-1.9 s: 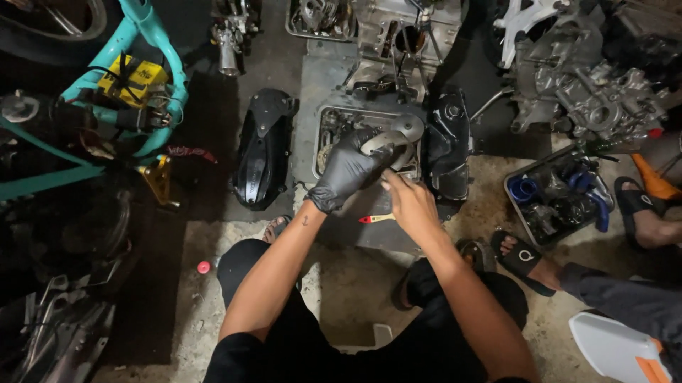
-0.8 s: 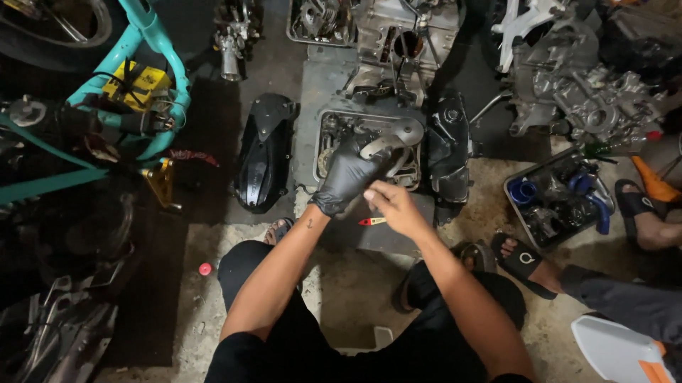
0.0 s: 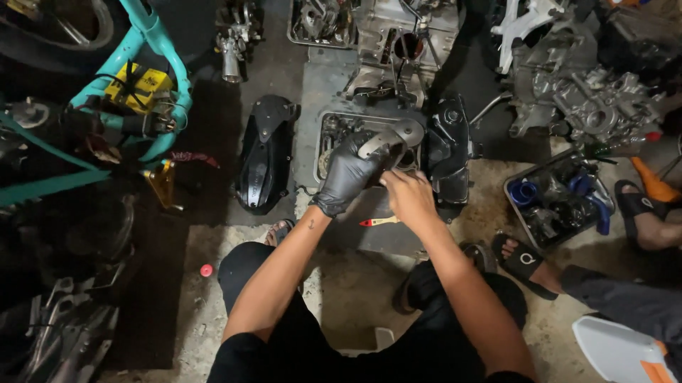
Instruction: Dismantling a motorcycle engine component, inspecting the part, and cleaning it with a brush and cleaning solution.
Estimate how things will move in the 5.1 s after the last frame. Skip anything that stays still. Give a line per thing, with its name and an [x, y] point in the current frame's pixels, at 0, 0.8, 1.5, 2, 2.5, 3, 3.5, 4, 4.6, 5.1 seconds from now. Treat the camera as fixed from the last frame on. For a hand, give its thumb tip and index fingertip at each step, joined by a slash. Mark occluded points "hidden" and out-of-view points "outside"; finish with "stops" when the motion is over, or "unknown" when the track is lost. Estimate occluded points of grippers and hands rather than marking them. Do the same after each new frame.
round metal clutch bell: [384, 151] [382, 146] [378, 141] [376, 111] [367, 109] [377, 122] [379, 125] stops
left hand: [394, 139]/[383, 129] [401, 132]/[388, 124] [378, 125]/[367, 115] [373, 113]/[361, 90] [356, 111]/[348, 94] [366, 117]/[366, 103] [372, 126]/[369, 111] [371, 125]/[369, 110] [367, 124]/[364, 118] [370, 138]/[364, 124]
right hand: [386, 182]/[384, 183] [371, 188]/[366, 193] [376, 184]/[369, 173] [386, 168]/[377, 153] [399, 153]/[392, 140] [391, 163]/[388, 154] [380, 168]/[377, 164] [373, 170]/[361, 167] [374, 169]/[367, 167] [385, 170]/[382, 165]

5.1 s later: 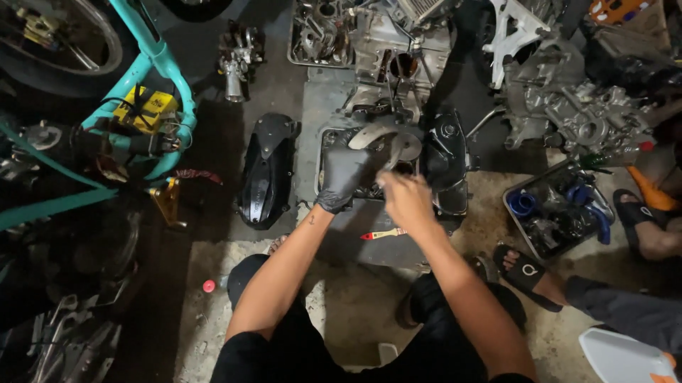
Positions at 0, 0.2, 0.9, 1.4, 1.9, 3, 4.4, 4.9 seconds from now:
left hand: [368, 154]/[362, 142] [366, 149]/[363, 136] [375, 144]/[370, 134] [368, 157]/[362, 149] [365, 155]/[359, 152] [373, 155]/[367, 144] [385, 150]/[378, 135] [375, 147]/[371, 131]
right hand: [383, 185]/[380, 180] [389, 190]/[383, 185] [385, 195]/[377, 195] [403, 187]/[391, 172] [382, 196]/[371, 189] [380, 197]/[371, 194] [375, 196]/[369, 197] [386, 192]/[373, 185]

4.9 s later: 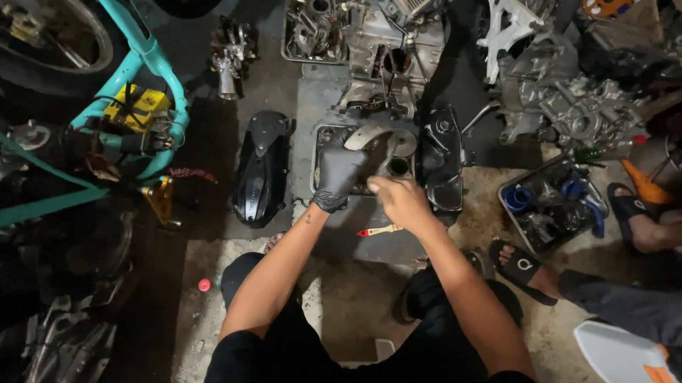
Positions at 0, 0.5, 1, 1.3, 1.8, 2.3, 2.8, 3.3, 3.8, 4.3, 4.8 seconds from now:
left hand: [370, 142]/[365, 126] [378, 140]/[368, 129] [371, 142]/[363, 130] [370, 145]/[365, 133] [368, 151]/[361, 140] [365, 150]/[359, 139] [370, 145]/[365, 132] [374, 141]/[368, 126] [377, 138]/[372, 125] [374, 147]/[366, 132] [364, 157]/[359, 148]
right hand: [381, 188]/[368, 180] [379, 186]/[371, 186] [375, 189]/[370, 187] [363, 186]/[362, 199] [365, 192]/[365, 203] [380, 190]/[372, 185] [381, 186]/[375, 181] [382, 185]/[373, 180] [380, 186]/[371, 182] [381, 189]/[370, 183] [368, 189]/[359, 188]

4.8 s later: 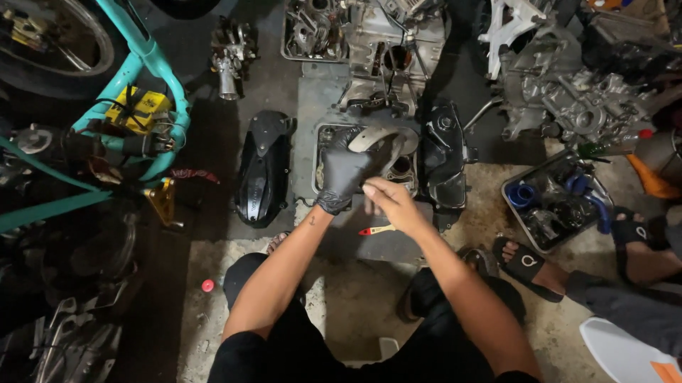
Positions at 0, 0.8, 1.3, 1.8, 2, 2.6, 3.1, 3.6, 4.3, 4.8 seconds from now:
small piece of sandpaper: hidden hidden hidden [403, 158] [389, 160] [404, 152] [398, 157] [392, 164] hidden hidden
left hand: [364, 158]/[358, 149] [374, 144]/[366, 131] [368, 153]/[362, 146] [353, 143]/[350, 137] [344, 133]/[350, 130] [361, 125]/[361, 123] [362, 120]/[349, 117] [379, 127]/[374, 126] [373, 135]/[372, 144] [378, 140]/[369, 131]
right hand: [367, 190]/[358, 190] [371, 197]/[362, 191] [363, 189]/[356, 195] [413, 161]/[404, 153] [394, 161]/[383, 154] [417, 154]/[407, 150] [413, 156]/[403, 155] [404, 162]/[395, 161] [391, 181]/[384, 173] [385, 193]/[370, 182]

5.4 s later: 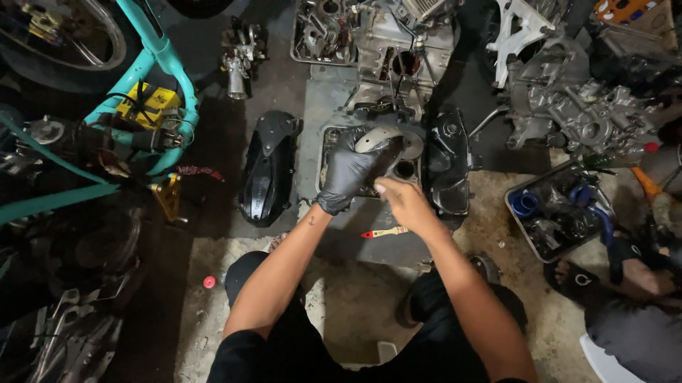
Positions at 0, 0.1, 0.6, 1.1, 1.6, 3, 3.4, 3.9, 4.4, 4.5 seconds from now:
left hand: [389, 142]/[379, 135] [395, 142]/[388, 136] [392, 141]/[383, 131] [395, 141]/[385, 135] [388, 147]/[376, 140] [392, 143]/[383, 134] [388, 150]/[381, 139] [392, 151]/[385, 139] [394, 145]/[387, 132] [400, 143]/[393, 130]
right hand: [386, 189]/[370, 183] [396, 185]/[383, 178] [379, 193]/[369, 188] [384, 192]/[372, 186] [383, 188]/[376, 187] [377, 194]/[367, 189] [378, 192]/[366, 192] stops

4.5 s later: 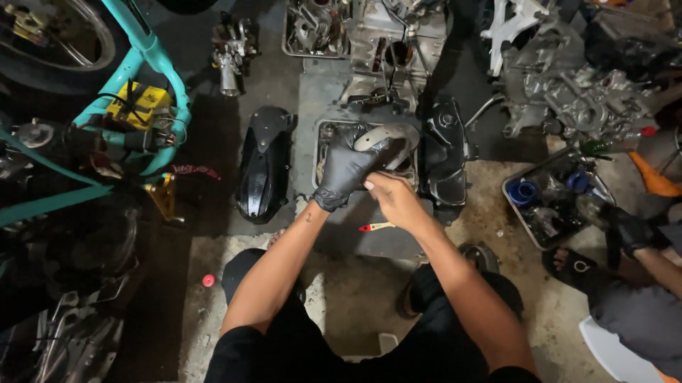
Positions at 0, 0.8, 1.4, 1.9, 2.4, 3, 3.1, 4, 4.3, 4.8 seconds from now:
round metal clutch bell: [383, 148] [378, 145] [380, 146] [377, 145] [378, 146] [370, 144] [367, 143] [384, 144] [385, 150] [388, 156]
left hand: [393, 135]/[386, 122] [387, 135]/[377, 127] [395, 135]/[384, 126] [393, 134]/[382, 128] [388, 138]/[380, 131] [375, 129]/[366, 126] [368, 126]/[359, 124] [369, 120]/[368, 120] [369, 117]/[366, 118] [379, 128]/[368, 128]
right hand: [371, 186]/[364, 190] [372, 189]/[360, 189] [388, 184]/[383, 180] [388, 180]/[378, 177] [385, 183]/[375, 180] [390, 171]/[384, 162] [421, 154]/[416, 136] [412, 152]/[410, 139] [414, 159]/[418, 140] [418, 157]/[419, 142]

